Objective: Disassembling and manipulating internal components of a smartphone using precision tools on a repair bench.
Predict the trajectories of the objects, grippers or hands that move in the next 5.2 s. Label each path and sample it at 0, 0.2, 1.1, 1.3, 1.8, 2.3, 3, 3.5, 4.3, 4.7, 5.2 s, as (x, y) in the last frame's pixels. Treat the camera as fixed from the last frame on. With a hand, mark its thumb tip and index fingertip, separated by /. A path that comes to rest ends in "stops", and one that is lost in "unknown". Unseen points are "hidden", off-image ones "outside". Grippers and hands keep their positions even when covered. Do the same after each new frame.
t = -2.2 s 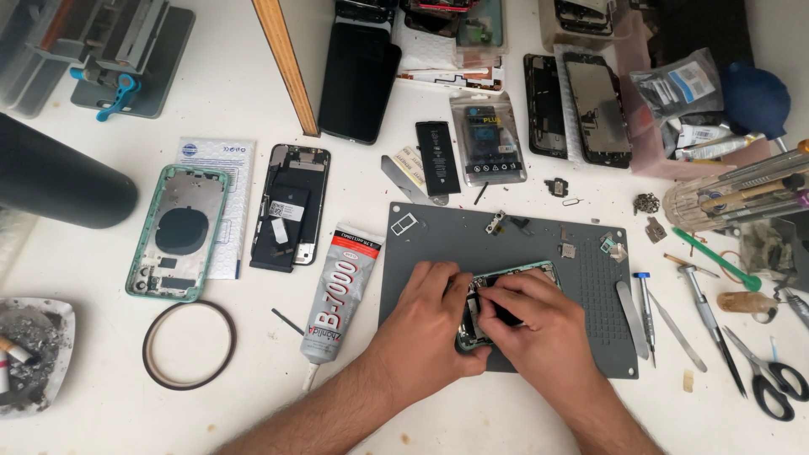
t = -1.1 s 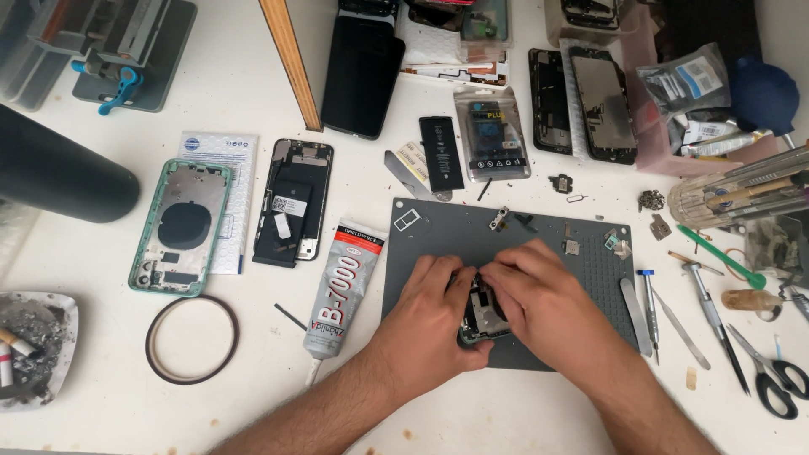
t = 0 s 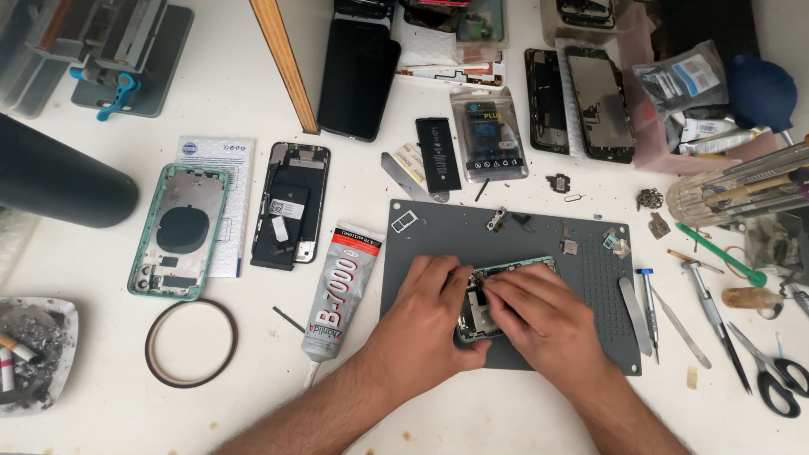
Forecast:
open green phone chassis with logic board: (506, 300) (505, 299) (505, 299) (504, 300) (504, 299) (504, 299) (508, 289) (505, 300) (513, 301) (525, 298) (535, 298)
small metal bracket: hidden hidden hidden hidden hidden hidden (507, 275) (528, 273) (564, 296) (543, 293) (514, 320)
left hand: (486, 338)/(470, 274) (486, 337)/(471, 274) (486, 336)/(472, 274) (485, 337)/(473, 273) (483, 339)/(471, 271) (486, 343)/(467, 273) (473, 326)/(468, 256) (490, 346)/(469, 266) (535, 350)/(474, 294) (559, 346)/(490, 285) (481, 333)/(504, 318)
right hand: (488, 296)/(489, 287) (488, 296)/(488, 285) (491, 291)/(482, 276) (498, 290)/(479, 280) (502, 290)/(482, 279) (503, 288)/(493, 276) (514, 285)/(513, 282) (537, 283)/(537, 272) (576, 312)/(570, 303) (555, 308)/(548, 297) (523, 330)/(526, 328)

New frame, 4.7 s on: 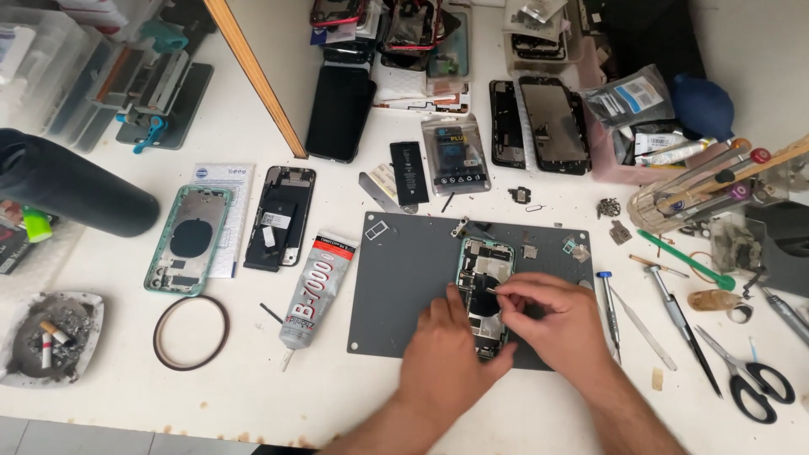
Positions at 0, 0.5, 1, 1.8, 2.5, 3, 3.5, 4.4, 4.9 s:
small metal bracket: (492, 291) (459, 312) stops
left hand: (514, 343)/(451, 287) (429, 323)/(451, 311) (425, 319)/(441, 317) (429, 336)/(448, 315) (422, 327)/(439, 318) (423, 328)/(434, 323) (423, 330)/(429, 328) (424, 331)/(434, 325) (424, 334)/(435, 325)
right hand: (503, 304)/(495, 294) (469, 322)/(470, 319) (458, 323)/(458, 317) (476, 323)/(462, 315) (480, 329)/(459, 315) (479, 324)/(460, 315) (473, 318)/(459, 317) (465, 317)/(453, 314) (456, 312)/(445, 311)

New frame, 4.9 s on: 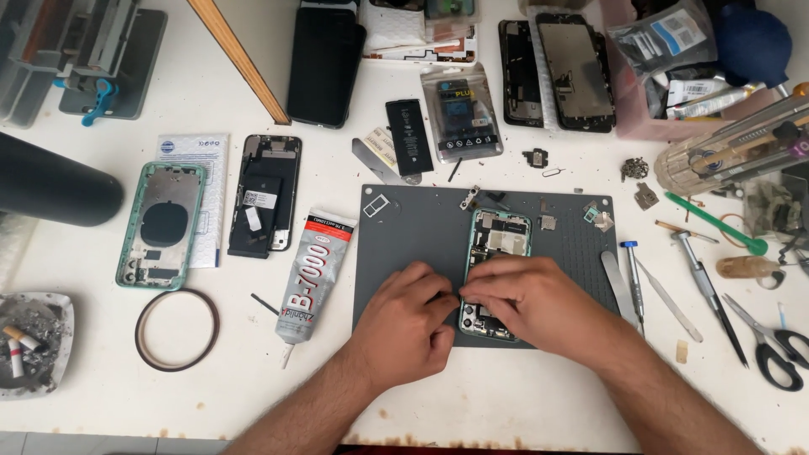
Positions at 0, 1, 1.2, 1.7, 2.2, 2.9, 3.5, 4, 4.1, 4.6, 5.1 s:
left hand: (436, 321)/(449, 310) (469, 316)/(477, 318) (471, 313)/(474, 317) (452, 305)/(456, 301) (456, 321)/(459, 294) (456, 325)/(456, 301) (456, 325)/(455, 304) (458, 326)/(455, 304) (457, 326)/(454, 308) (459, 324)/(453, 308) (457, 327)/(461, 307)
right hand: (472, 296)/(459, 295) (483, 321)/(485, 312) (486, 311)/(483, 308) (489, 299)/(481, 302) (484, 303)/(472, 307) (481, 302)/(470, 310) (475, 302)/(480, 303) (474, 303)/(484, 293) (472, 303)/(485, 291) (477, 302)/(489, 289) (476, 295)/(484, 292)

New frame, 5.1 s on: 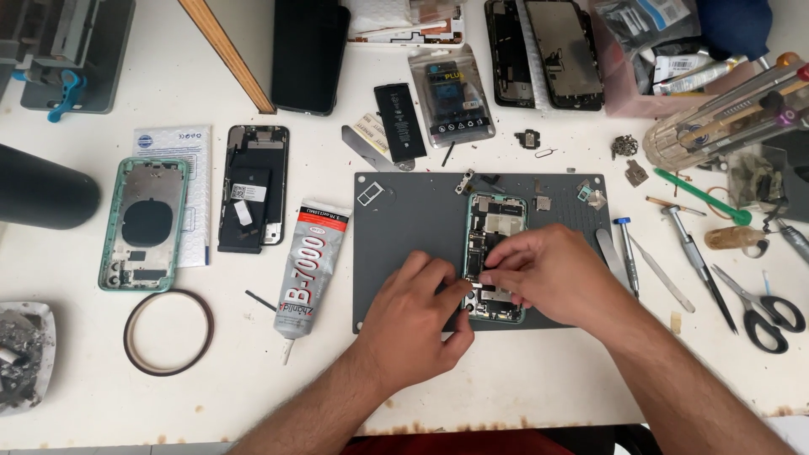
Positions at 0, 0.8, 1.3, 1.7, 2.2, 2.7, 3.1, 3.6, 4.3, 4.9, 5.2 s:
left hand: (462, 311)/(465, 292) (451, 304)/(467, 281) (477, 312)/(457, 260) (536, 294)/(457, 239) (459, 299)/(466, 219) (456, 300)/(460, 218) (432, 283)/(420, 280) (439, 296)/(427, 250) (449, 293)/(441, 243) stops
right hand: (478, 279)/(485, 275) (501, 296)/(487, 281) (542, 276)/(528, 255) (610, 225)/(595, 198) (515, 295)/(516, 213) (509, 291)/(498, 217) (510, 291)/(497, 220) (522, 237)/(527, 207) (512, 220)/(509, 192) (474, 257)/(461, 237) (472, 261)/(458, 237)

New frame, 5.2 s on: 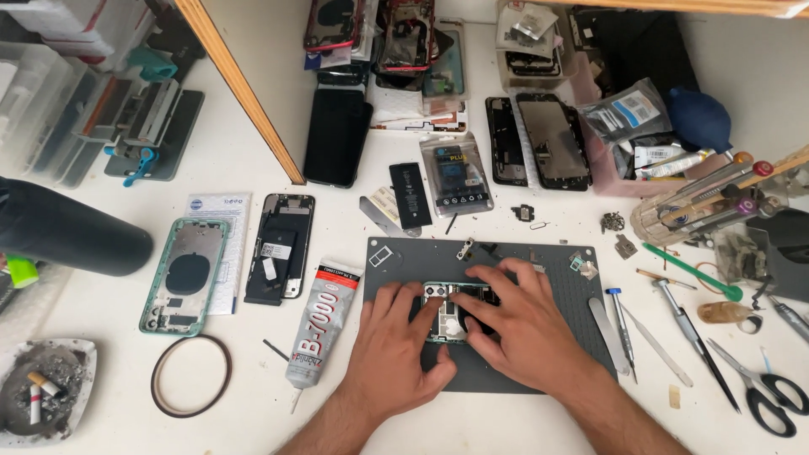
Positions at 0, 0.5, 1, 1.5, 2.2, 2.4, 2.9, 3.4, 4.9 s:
open green phone chassis with logic board: (477, 312) (476, 313) (479, 313) (485, 315) (485, 315) (485, 315) (477, 315) (471, 312) (500, 326)
silver precision screwdriver: (680, 316) (680, 316) (680, 316) (680, 316) (672, 299) (672, 280) (508, 207) (481, 210) (657, 311)
left hand: (445, 350)/(438, 300) (452, 355)/(447, 301) (451, 355)/(447, 298) (493, 395)/(495, 384) (486, 392)/(493, 401) (431, 339)/(421, 297) (440, 330)/(412, 274) (420, 318)/(407, 295) (434, 328)/(436, 315)
right hand: (469, 321)/(456, 298) (469, 316)/(459, 292) (532, 273)/(521, 243) (691, 256)/(686, 239) (686, 322)/(685, 333) (676, 290)/(673, 268) (490, 231)/(496, 205) (471, 224)/(477, 211) (717, 230)/(718, 224)

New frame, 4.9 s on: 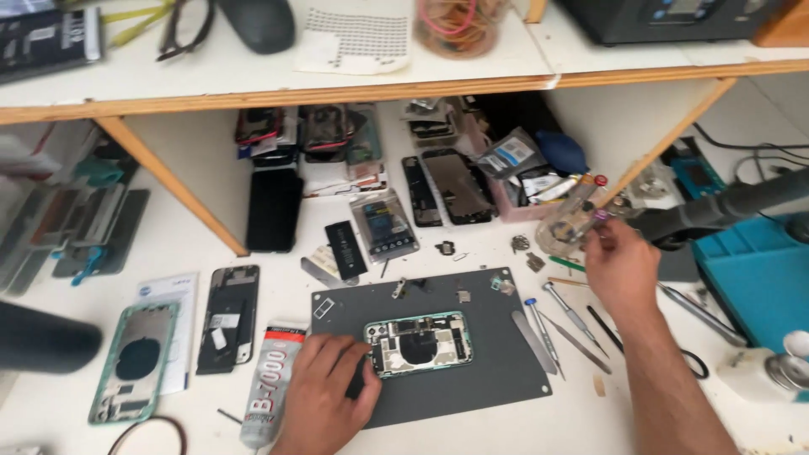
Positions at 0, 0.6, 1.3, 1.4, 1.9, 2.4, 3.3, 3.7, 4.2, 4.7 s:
open green phone chassis with logic board: (418, 344) (408, 341) (397, 338) (397, 338) (396, 337) (391, 337) (383, 336) stops
silver screwdriver with dark cap: (594, 225) (487, 232) (396, 257) (396, 257) (393, 259) (397, 258) (398, 298) stops
left hand: (368, 359)/(368, 347) (356, 359)/(354, 341) (350, 354)/(341, 337) (350, 353)/(341, 338) (353, 355)/(345, 340) (343, 344)/(341, 337) (354, 344)/(353, 337) (355, 342)/(355, 334) (347, 344)/(354, 340) (348, 344)/(354, 344)
right hand: (595, 235)/(596, 230) (467, 247)/(478, 225) (388, 274)/(390, 260) (387, 274)/(389, 260) (384, 276)/(385, 264) (386, 278)/(390, 258) (388, 311)/(395, 294) (385, 314)/(394, 294) (382, 320)/(393, 296) (380, 324)/(391, 306)

